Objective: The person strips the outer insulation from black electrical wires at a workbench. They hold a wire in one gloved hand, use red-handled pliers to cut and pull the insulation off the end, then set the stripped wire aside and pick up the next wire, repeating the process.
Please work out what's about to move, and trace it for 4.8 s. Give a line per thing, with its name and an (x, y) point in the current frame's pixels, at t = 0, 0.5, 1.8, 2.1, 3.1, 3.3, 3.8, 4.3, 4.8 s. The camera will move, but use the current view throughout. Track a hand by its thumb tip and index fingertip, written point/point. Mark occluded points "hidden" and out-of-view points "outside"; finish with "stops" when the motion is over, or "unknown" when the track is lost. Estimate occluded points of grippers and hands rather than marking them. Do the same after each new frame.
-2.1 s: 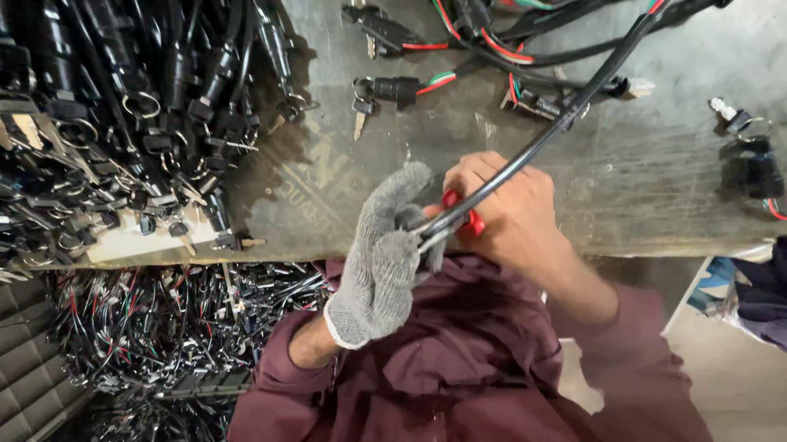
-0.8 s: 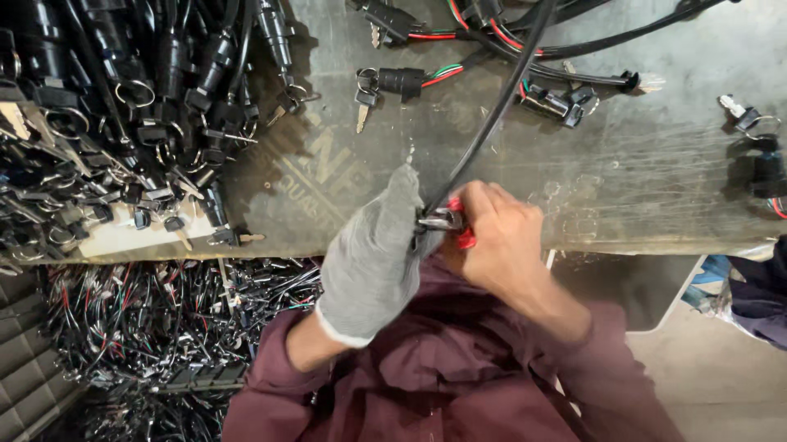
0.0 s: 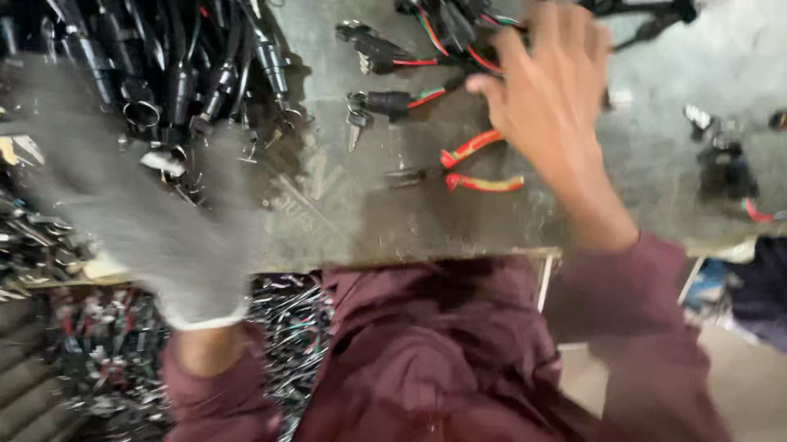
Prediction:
key switch with black cable: hidden (515, 162) (523, 295) (435, 149) (329, 245) (329, 236) (311, 187) (327, 282) (354, 102)
left hand: (244, 160)/(121, 109) (448, 258)/(447, 223) (492, 324)/(498, 297) (397, 239)/(423, 234) (419, 250)/(389, 207) (420, 245)/(400, 201) (430, 246)/(430, 205) (422, 282)/(430, 256) (390, 214)/(398, 179)
right hand: (474, 93)/(497, 57) (528, 173)/(551, 148) (746, 242)/(691, 284) (561, 117)/(495, 120) (449, 240)/(428, 208) (435, 241)/(422, 208) (435, 237)/(417, 228) (430, 285)/(396, 257) (427, 219)/(454, 152)

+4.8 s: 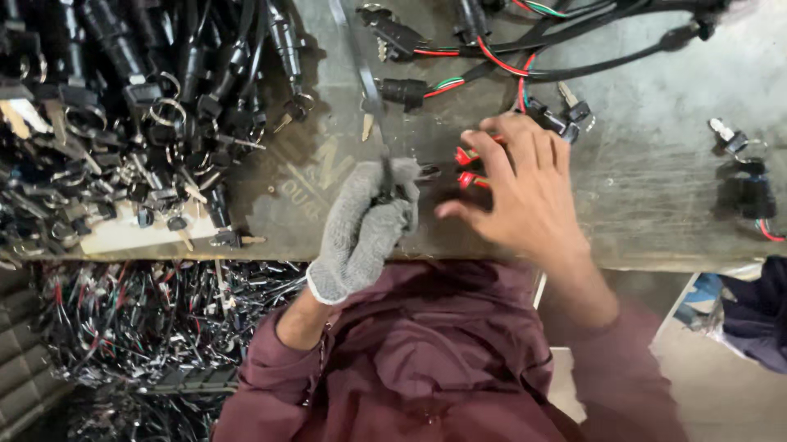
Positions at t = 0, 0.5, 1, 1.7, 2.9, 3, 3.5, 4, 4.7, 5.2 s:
red-handled pliers: (467, 168) (475, 209) (466, 212) (453, 231) (476, 162) stops
key switch with black cable: (370, 92) (492, 151) (485, 145) (493, 151) hidden hidden hidden hidden hidden hidden
key switch with black cable: (574, 72) (574, 72) (574, 72) (574, 72) (539, 74) (544, 77) (609, 124) (557, 131) (456, 273) (477, 244)
left hand: (399, 211)/(409, 175) (458, 268)/(431, 194) (436, 256)/(412, 179) (399, 240)/(399, 191) (115, 119)/(22, 71) (289, 148)/(241, 88) (428, 208)/(400, 125) (412, 231)/(423, 216) (437, 260)/(449, 256) (446, 248)/(454, 214)
right hand: (436, 217)/(469, 150) (453, 213)/(462, 182) (447, 220)/(462, 197) (439, 242)/(455, 214) (521, 92)/(555, 48) (519, 99)/(554, 56) (531, 154)/(508, 162) (438, 254)/(430, 249) (473, 344)/(458, 290) (767, 194)/(710, 167)

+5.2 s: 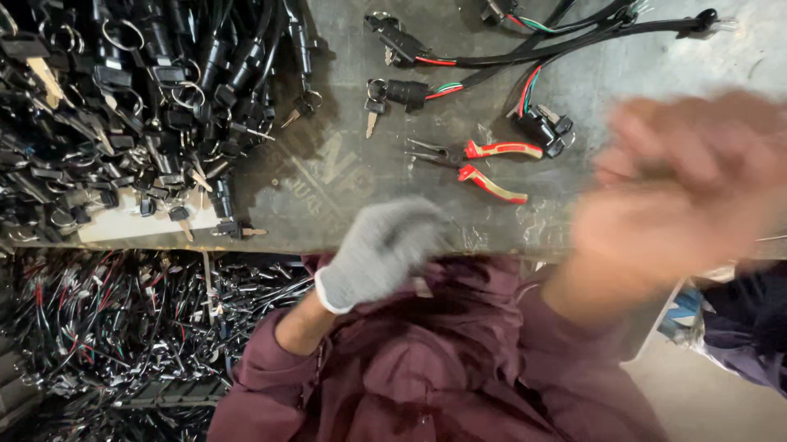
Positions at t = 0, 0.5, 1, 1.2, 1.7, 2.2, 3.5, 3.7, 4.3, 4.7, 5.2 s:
red-handled pliers: (471, 162) (471, 162) (471, 162) (471, 162) (471, 162) (471, 162) (460, 218) (454, 217) (455, 227) (450, 231) (462, 239)
key switch with black cable: (473, 236) (346, 228) (320, 223) (323, 200) (331, 174) (363, 248) (489, 138) (490, 155) (449, 134) (473, 137) (513, 179)
left hand: (444, 241)/(452, 209) (420, 229)/(412, 206) (420, 239)/(409, 185) (421, 231)/(406, 185) (421, 230)/(405, 192) (430, 282)/(435, 249) (449, 277)/(416, 188) (433, 263)/(410, 182) (425, 251)/(407, 192) (411, 238)/(410, 185) (424, 278)/(436, 204)
right hand: (732, 193)/(682, 168) (437, 225)/(436, 191) (435, 235)/(428, 203) (434, 228)/(426, 202) (431, 217)/(426, 219) (425, 268)/(410, 253) (437, 216)/(456, 199) (437, 207)/(461, 198) (448, 235)/(452, 210) (433, 243)/(452, 216) (419, 227)/(442, 210)

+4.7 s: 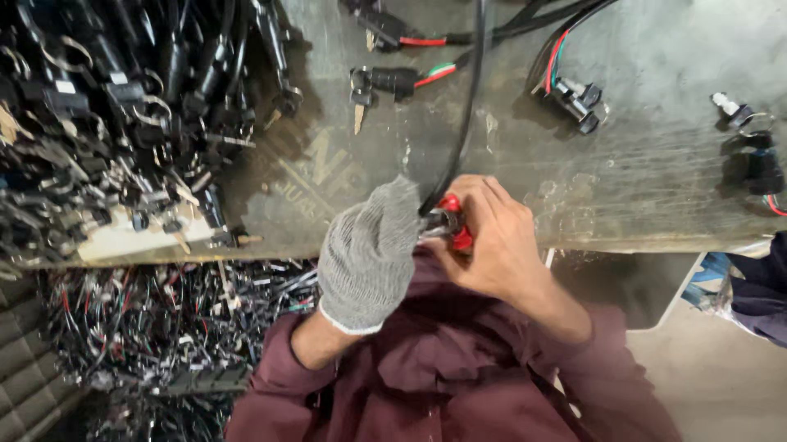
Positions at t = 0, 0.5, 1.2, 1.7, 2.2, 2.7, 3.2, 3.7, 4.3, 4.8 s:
red-handled pliers: (453, 222) (466, 230) (468, 160) stops
key switch with black cable: (467, 123) (515, 169) hidden hidden hidden hidden hidden hidden hidden hidden
key switch with black cable: (585, 16) (585, 16) (674, 41) (434, 182) (354, 241) (519, 390) (315, 185) (291, 213) (386, 106) (339, 249)
left hand: (410, 233)/(403, 180) (425, 277)/(432, 199) (426, 217)/(394, 137) (395, 225)/(403, 211) (379, 242)/(388, 233) (501, 353)/(508, 322) (406, 230)/(403, 211) (432, 233)/(399, 196) (428, 220)/(407, 169) (428, 288)/(436, 266)
right hand: (435, 234)/(454, 206) (419, 219)/(442, 200) (571, 120)/(591, 107) (414, 265)/(384, 266) (402, 267)/(404, 221) (775, 331)/(687, 358) (417, 224)/(399, 185) (445, 218)/(433, 187) (443, 213)/(432, 212) (446, 272)/(408, 239)

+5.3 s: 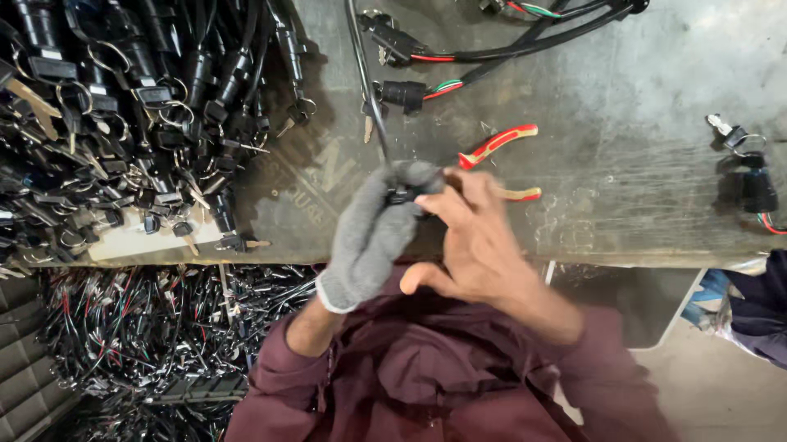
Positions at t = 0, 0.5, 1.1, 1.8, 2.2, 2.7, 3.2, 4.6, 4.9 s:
red-handled pliers: (475, 166) (541, 191) (459, 221) (459, 230) (452, 231) (454, 176) (483, 156) stops
key switch with black cable: (369, 92) (492, 133) (499, 168) (481, 137) (487, 139) (412, 136) hidden hidden hidden
key switch with black cable: (585, 9) (585, 9) (585, 9) (585, 9) (585, 9) (585, 9) hidden (469, 266) (530, 316)
left hand: (407, 217)/(409, 177) (443, 255)/(441, 217) (440, 277)/(429, 190) (408, 245)/(406, 199) (426, 267)/(416, 196) (370, 218)/(344, 163) (314, 163)/(273, 108) (434, 286)/(437, 284) (505, 356)/(490, 298)
right hand: (417, 252)/(440, 182) (492, 216)/(491, 188) (427, 214)/(457, 196) (454, 242)/(465, 215) (433, 236)/(450, 209) (444, 193)/(467, 159) unknown

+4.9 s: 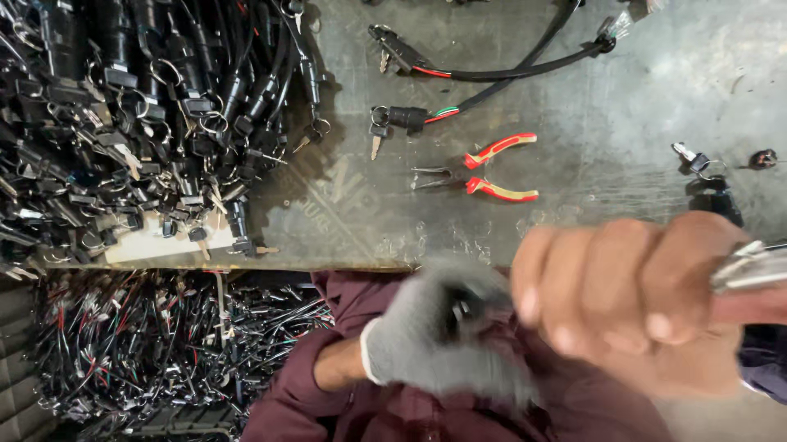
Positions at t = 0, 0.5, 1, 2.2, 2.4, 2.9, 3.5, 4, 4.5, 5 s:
red-handled pliers: (475, 173) (475, 173) (475, 173) (475, 173) (475, 173) (475, 173) (473, 224) (462, 228) (464, 242) (459, 245)
key switch with black cable: (516, 298) (531, 201) (345, 243) (393, 166) (339, 268) (387, 116) (492, 162) (478, 173) (479, 160) (497, 163)
left hand: (497, 353)/(483, 298) (440, 298)/(461, 281) (419, 245)/(409, 217) (440, 273)/(448, 237) (436, 313)/(447, 288) (424, 241)/(415, 204) (456, 278)/(437, 215) (436, 273)/(422, 198) (440, 265)/(423, 207) (416, 255)/(413, 212)
right hand: (729, 285)/(674, 328) (671, 141)/(643, 131) (440, 239)/(440, 201) (440, 263)/(412, 239) (455, 308)/(412, 273) (427, 254)/(450, 189) (450, 230)/(460, 210) (439, 239)/(458, 218) (455, 246)/(458, 225) (449, 257)/(465, 236)

